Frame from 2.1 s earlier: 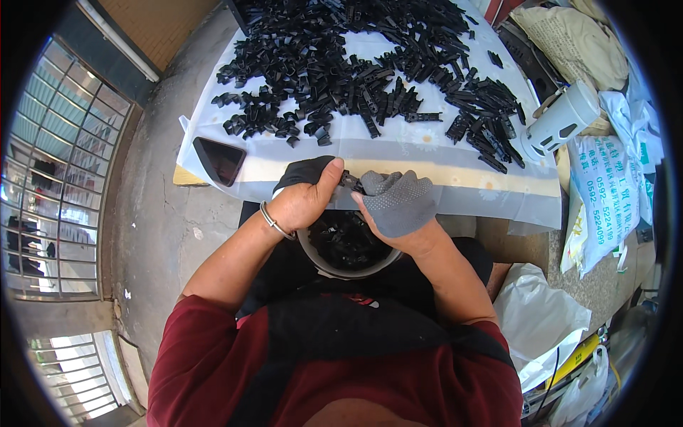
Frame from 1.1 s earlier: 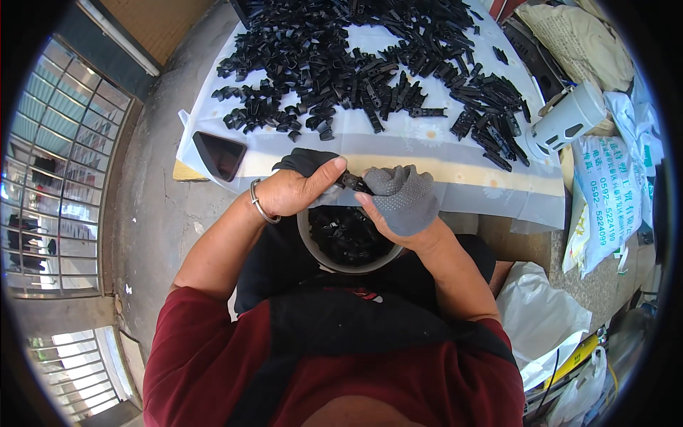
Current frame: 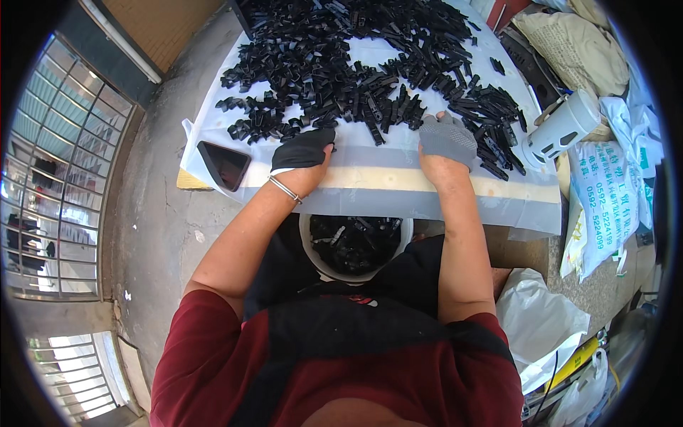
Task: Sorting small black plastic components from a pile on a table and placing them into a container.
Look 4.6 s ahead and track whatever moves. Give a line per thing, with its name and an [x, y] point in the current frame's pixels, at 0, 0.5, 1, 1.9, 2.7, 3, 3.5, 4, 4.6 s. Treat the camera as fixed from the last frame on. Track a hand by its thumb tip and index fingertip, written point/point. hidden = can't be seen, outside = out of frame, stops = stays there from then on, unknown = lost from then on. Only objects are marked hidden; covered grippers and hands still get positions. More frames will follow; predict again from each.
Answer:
long black plastic piece: hidden [352, 195] [359, 181] hidden hidden hidden hidden hidden hidden
long black plastic piece: [375, 131] [375, 131] [375, 131] [375, 131] [375, 131] [368, 144] [385, 145] [407, 148] [370, 187]
small curved black clip: [332, 147] [334, 163] [336, 182] hidden hidden hidden hidden hidden hidden
small curved black clip: hidden [321, 142] [321, 142] [321, 142] [321, 142] [332, 144] [326, 160] [351, 183] [347, 186]
left hand: [330, 147]/[327, 138] [344, 196]/[347, 175] [328, 169]/[338, 185] [336, 187]/[332, 199] [319, 154]/[311, 150] [329, 152]/[329, 140] [324, 158]/[322, 149] [345, 179]/[341, 178] [338, 173]/[351, 185]
right hand: [426, 139]/[427, 123] [358, 202]/[356, 181] [357, 198]/[364, 179] [335, 212]/[337, 203] [364, 158]/[379, 150] [379, 153]/[386, 145] [504, 146]/[506, 149] [406, 163]/[411, 150] [370, 203]/[375, 187]

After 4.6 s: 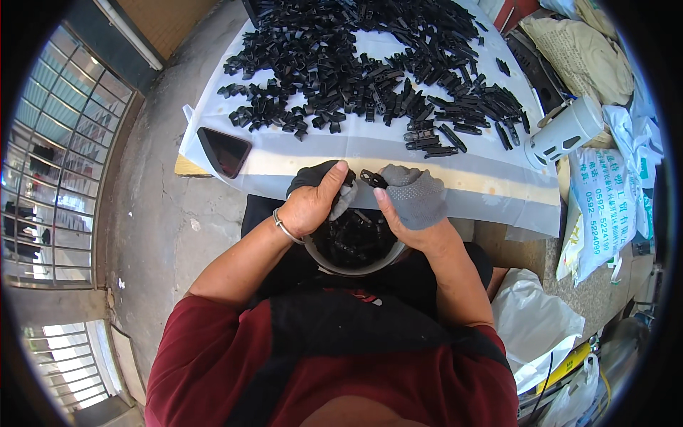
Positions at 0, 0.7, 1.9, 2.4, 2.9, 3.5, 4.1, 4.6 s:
long black plastic piece: [423, 143] [423, 143] [405, 163] [376, 182] [369, 182] hidden hidden hidden
long black plastic piece: hidden hidden hidden [413, 146] [413, 146] [407, 142] [405, 154] [378, 172]
small curved black clip: hidden hidden [348, 153] [365, 177] hidden hidden hidden hidden
small curved black clip: hidden hidden hidden [321, 122] [321, 122] [322, 123] [360, 150] [361, 168]
left hand: [341, 164]/[353, 177] [352, 182]/[348, 194] [345, 151]/[343, 145] [356, 177]/[357, 183] [353, 161]/[358, 173] [325, 130]/[319, 119] [353, 152]/[348, 146] [351, 157]/[355, 177]
right hand: [372, 196]/[378, 180] [351, 204]/[356, 192] [397, 170]/[408, 151] [366, 191]/[373, 176] [377, 196]/[383, 186] [407, 156]/[419, 149] [412, 159]/[410, 153] [370, 184]/[379, 165]

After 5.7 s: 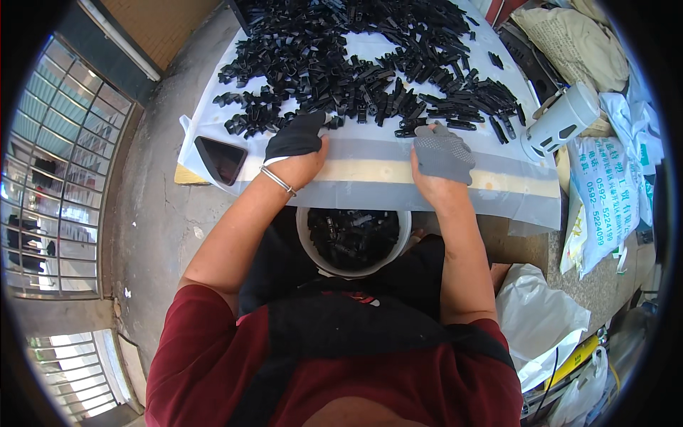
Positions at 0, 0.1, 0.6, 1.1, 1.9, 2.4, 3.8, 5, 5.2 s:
long black plastic piece: [407, 132] [398, 142] [361, 184] [359, 182] hidden hidden hidden hidden hidden
long black plastic piece: hidden hidden [408, 132] [408, 132] [408, 132] [399, 138] [356, 187] hidden hidden
long black plastic piece: [446, 134] [446, 134] [446, 134] [446, 134] [446, 134] [446, 134] [446, 134] [398, 117] [368, 79]
left hand: [325, 134]/[322, 118] [322, 127]/[324, 117] [337, 175]/[346, 154] [340, 167]/[350, 178] [349, 176]/[344, 186] [338, 139]/[337, 125] [346, 170]/[349, 182] [331, 139]/[330, 133] [327, 142]/[325, 136]
right hand: [399, 158]/[405, 148] [411, 144]/[417, 134] [368, 195]/[368, 174] [356, 193]/[362, 175] [350, 199]/[360, 190] [408, 146]/[411, 136] [359, 199]/[368, 186] [403, 121]/[405, 112] [371, 91]/[382, 84]

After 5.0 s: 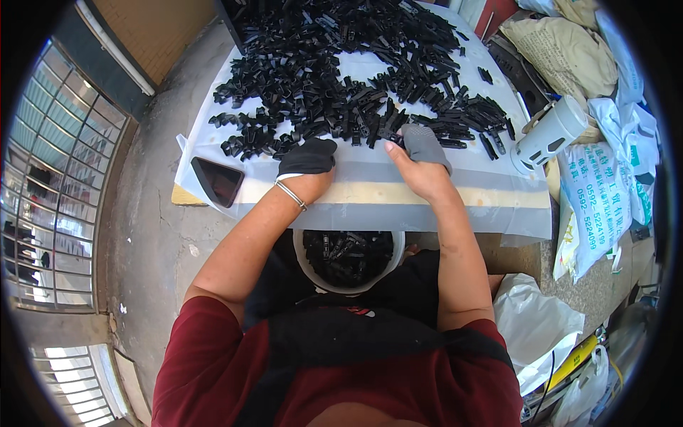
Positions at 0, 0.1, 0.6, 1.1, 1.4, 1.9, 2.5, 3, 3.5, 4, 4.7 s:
long black plastic piece: [393, 138] [363, 99] [372, 133] [371, 184] [361, 208] [366, 203] hidden hidden hidden hidden hidden
long black plastic piece: hidden hidden hidden hidden [377, 168] [377, 168] [377, 168] [361, 184] [344, 202] [332, 211] [340, 210]
small curved black clip: hidden [332, 163] [337, 161] [343, 159] [351, 194] [343, 193] hidden hidden hidden hidden hidden
left hand: [327, 158]/[326, 152] [323, 161]/[321, 156] [333, 143]/[331, 140] [340, 163]/[334, 156] [349, 196]/[348, 198] [335, 179]/[345, 192] [341, 199]/[338, 212] [317, 162]/[311, 152] [313, 190]/[318, 170] [326, 200]/[333, 200] [329, 201]/[332, 211]
right hand: [398, 140]/[400, 131] [367, 111]/[377, 103] [378, 140]/[387, 126] [376, 189]/[377, 161] [362, 214]/[362, 187] [369, 215]/[374, 198] [351, 226]/[353, 216] [377, 173]/[375, 164] [349, 212]/[342, 190] [337, 220]/[343, 199] [345, 220]/[353, 210]

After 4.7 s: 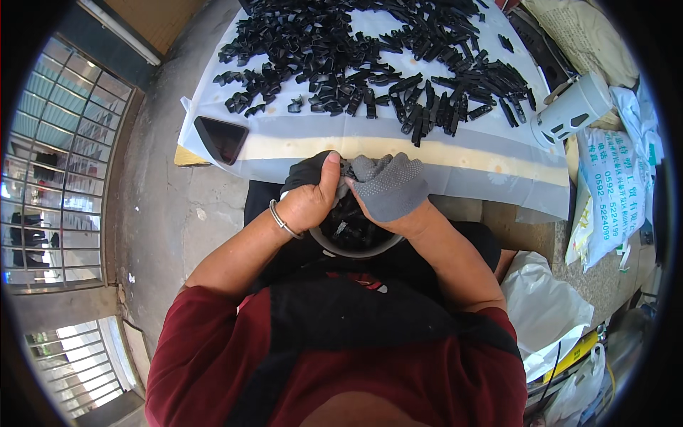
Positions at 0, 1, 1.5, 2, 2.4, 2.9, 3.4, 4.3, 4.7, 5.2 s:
long black plastic piece: [348, 170] [337, 185] [345, 170] hidden hidden hidden hidden hidden hidden hidden
long black plastic piece: hidden hidden hidden hidden hidden [408, 122] [360, 167] [358, 168] [361, 170] [369, 169]
small curved black clip: hidden hidden hidden hidden hidden [322, 120] [329, 133] [345, 164] [349, 166] [342, 160]
left hand: [336, 160]/[339, 170] [330, 166]/[326, 175] [316, 108]/[313, 109] [320, 114]/[319, 101] [321, 114]/[318, 103] [317, 113]/[313, 104] [346, 174]/[339, 165] [342, 149]/[352, 157] [348, 151]/[356, 162] [341, 149]/[347, 158]
right hand: [353, 180]/[362, 170] [341, 192]/[345, 174] [357, 184]/[366, 166] [393, 153]/[405, 139] [419, 140]/[423, 132] [414, 138]/[421, 129] [368, 178]/[367, 153] [370, 181]/[376, 162] [364, 187]/[371, 168] [369, 190]/[376, 170]

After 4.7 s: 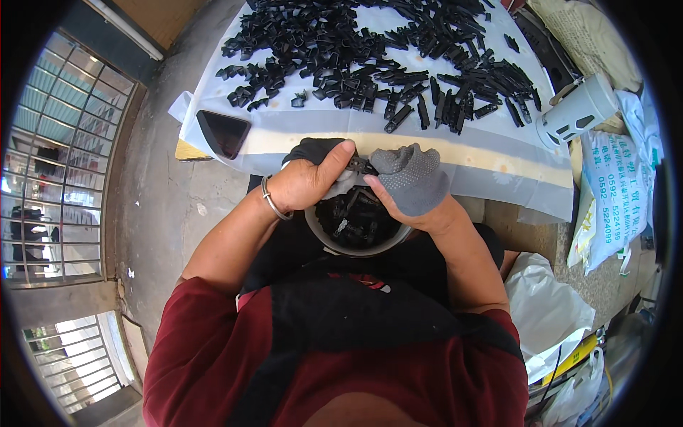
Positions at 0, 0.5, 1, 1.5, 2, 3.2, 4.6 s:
long black plastic piece: [398, 118] [398, 118] [398, 118] [398, 118] [383, 125] [355, 193] [355, 172]
left hand: [351, 146]/[359, 158] [344, 144]/[349, 153] [351, 150]/[354, 157] [333, 136]/[322, 129] [327, 113]/[330, 104] [346, 188]/[368, 150] [349, 152]/[352, 163]
right hand: [367, 183]/[374, 164] [371, 187]/[379, 166] [368, 185]/[375, 165] [383, 160]/[384, 148] [405, 136]/[402, 124] [360, 199]/[351, 177] [361, 183]/[368, 166]

